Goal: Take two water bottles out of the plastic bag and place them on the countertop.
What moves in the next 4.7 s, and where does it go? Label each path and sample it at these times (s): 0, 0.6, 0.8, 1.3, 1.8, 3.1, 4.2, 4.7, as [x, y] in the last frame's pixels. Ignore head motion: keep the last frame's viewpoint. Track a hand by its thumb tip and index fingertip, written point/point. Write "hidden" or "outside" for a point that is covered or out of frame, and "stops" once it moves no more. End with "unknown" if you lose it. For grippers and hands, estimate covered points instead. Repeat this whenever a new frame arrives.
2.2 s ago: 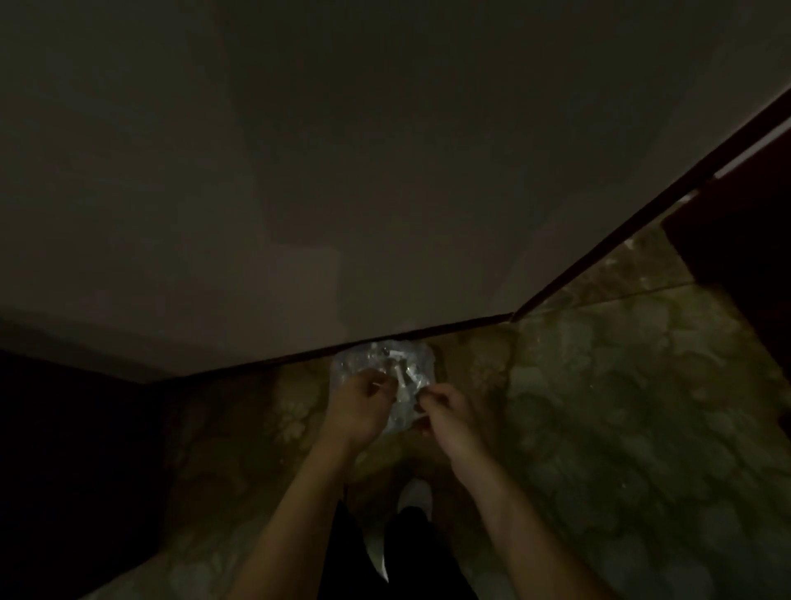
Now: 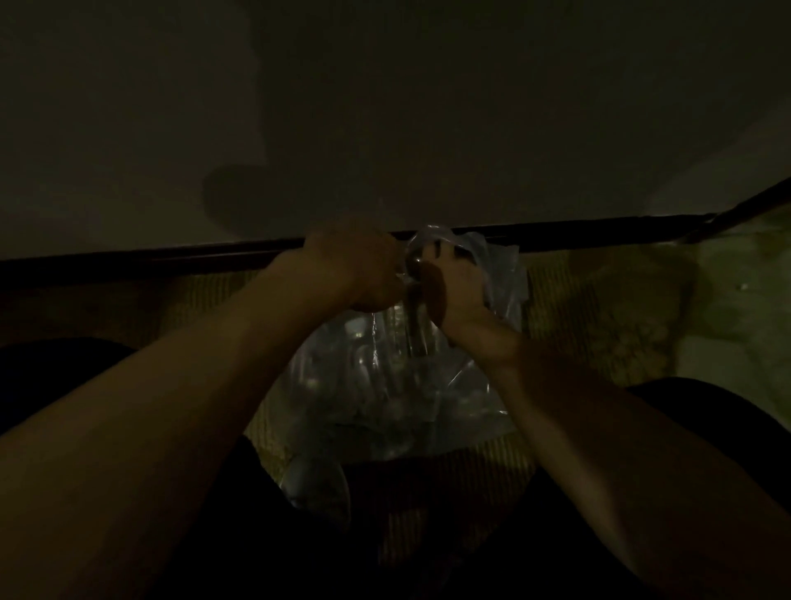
clear water bottle with white cap: hidden hidden [412, 290] [413, 229] [382, 256] [377, 270] hidden hidden
clear water bottle with white cap: hidden hidden hidden [475, 332] hidden [434, 290] hidden hidden
left hand: [402, 281]/[392, 264] [406, 286]/[397, 270] [411, 297]/[395, 274] [441, 218]/[429, 199] [414, 250]/[394, 236] [409, 268]/[398, 237] unknown
right hand: [419, 272]/[424, 250] [445, 294]/[439, 260] [437, 286]/[435, 239] [466, 169]/[436, 205] [426, 308]/[431, 302] [413, 298]/[426, 235] unknown

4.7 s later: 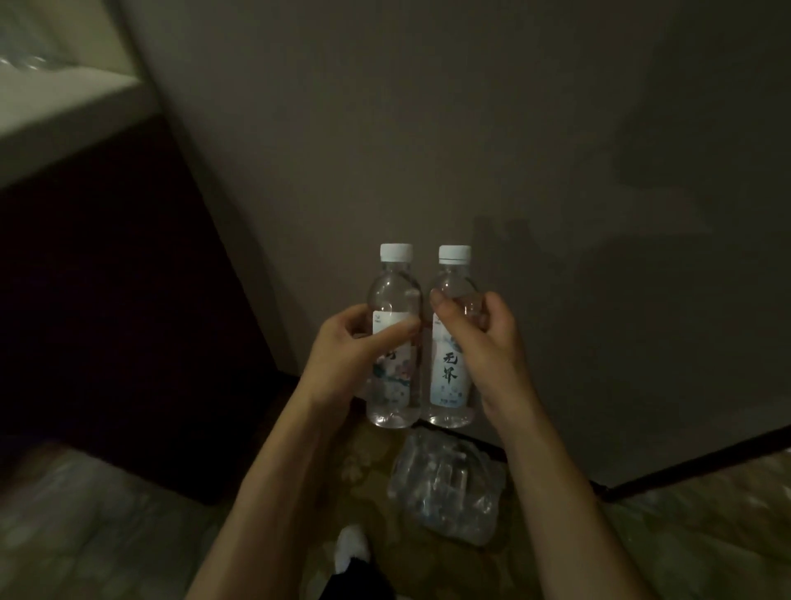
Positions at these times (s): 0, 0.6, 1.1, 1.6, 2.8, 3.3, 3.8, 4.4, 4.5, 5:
clear water bottle with white cap: [393, 340] outside outside outside outside outside outside stops
clear water bottle with white cap: [452, 339] outside outside outside outside outside outside outside outside outside
left hand: [414, 323]/[409, 316] [3, 202]/[10, 168] outside outside outside outside outside stops
right hand: [434, 293]/[445, 296] [5, 151]/[72, 167] outside outside outside outside/[19, 51] outside/[11, 50] outside/[6, 47] outside outside/[4, 45]

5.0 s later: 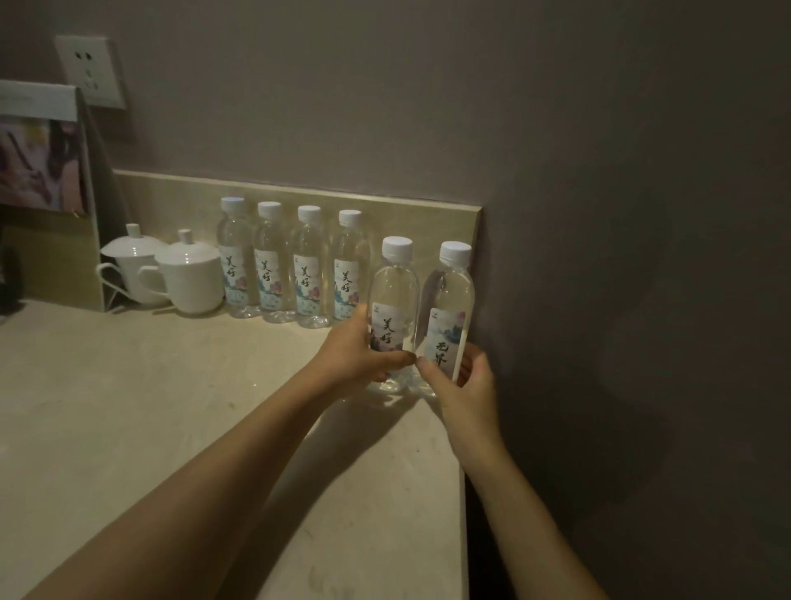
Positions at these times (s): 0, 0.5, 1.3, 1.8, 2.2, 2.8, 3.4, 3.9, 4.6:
clear water bottle with white cap: [391, 315] [390, 309] [389, 284] [388, 280] [388, 278] [388, 278] [387, 275] [387, 275] hidden
clear water bottle with white cap: [445, 320] [440, 311] [431, 285] [430, 283] [430, 281] [431, 282] [432, 275] [432, 275] hidden
left hand: [411, 359]/[393, 317] [405, 358]/[390, 315] [404, 319]/[369, 320] [400, 313]/[369, 320] [399, 315]/[379, 324] [396, 318]/[384, 324] [458, 281]/[436, 312] outside outside
right hand: [421, 360]/[445, 338] [419, 348]/[444, 333] [412, 317]/[441, 308] [411, 316]/[439, 315] [409, 327]/[442, 312] [410, 326]/[444, 313] [453, 296]/[489, 269] outside outside

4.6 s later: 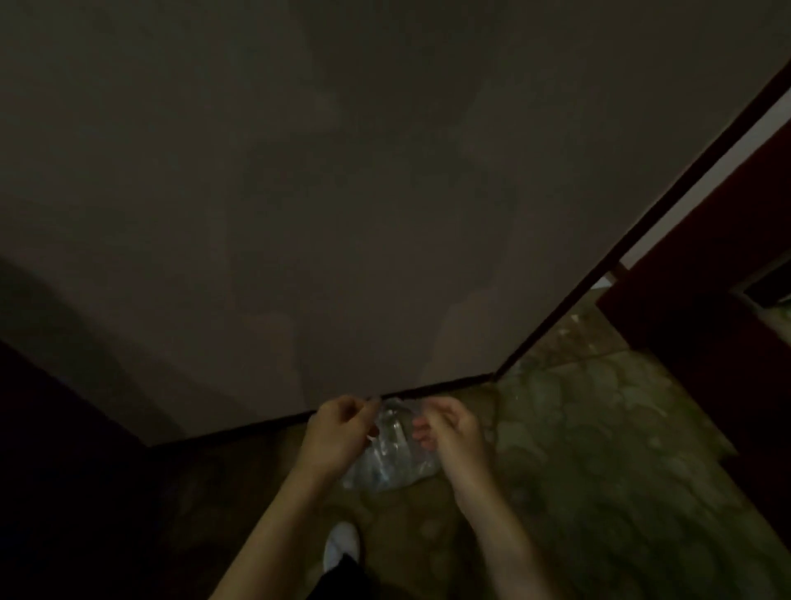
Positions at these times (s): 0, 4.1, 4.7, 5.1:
clear water bottle with white cap: hidden [392, 439] [386, 420] [379, 373]
clear water bottle with white cap: hidden hidden [416, 399] [408, 352]
left hand: [377, 398]/[378, 425] [404, 431]/[387, 439] [399, 415]/[381, 414] [390, 361]/[385, 361]

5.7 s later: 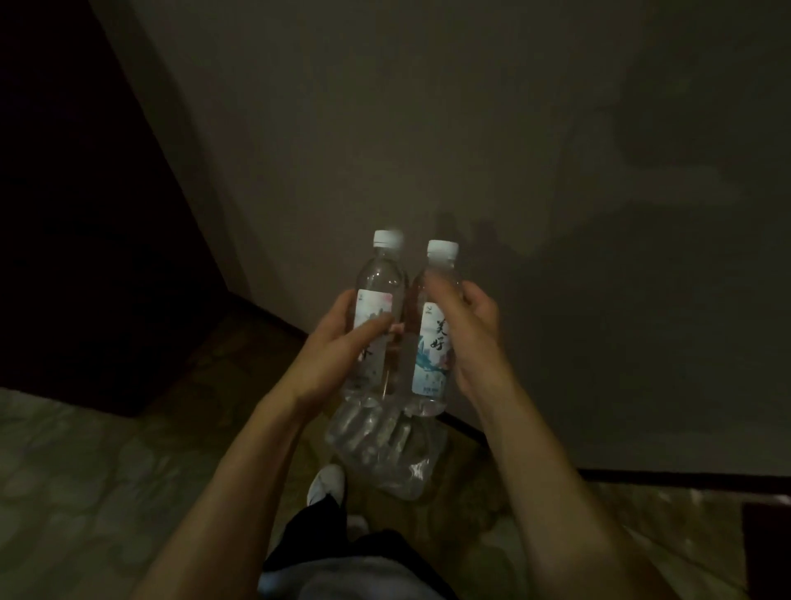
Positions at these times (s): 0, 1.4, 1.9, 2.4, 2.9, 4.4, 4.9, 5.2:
clear water bottle with white cap: [374, 322] hidden hidden hidden hidden outside outside outside
clear water bottle with white cap: [433, 330] hidden hidden hidden outside outside outside outside

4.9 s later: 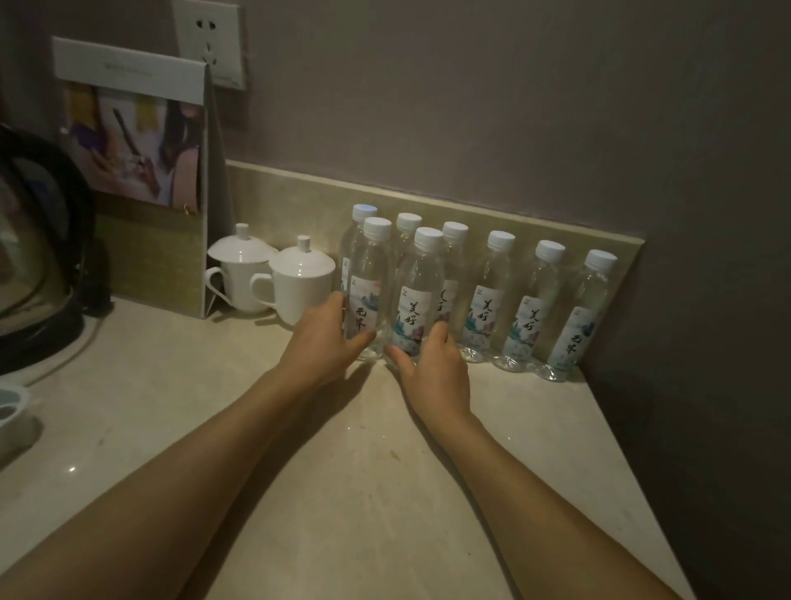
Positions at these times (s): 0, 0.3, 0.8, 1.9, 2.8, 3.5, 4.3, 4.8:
left hand: [374, 331]/[358, 305] [374, 330]/[360, 303] [375, 329]/[358, 304] [434, 330]/[407, 353] outside outside outside outside
right hand: [389, 341]/[427, 328] [392, 342]/[429, 337] [392, 341]/[429, 335] [435, 331]/[463, 328] outside outside outside outside

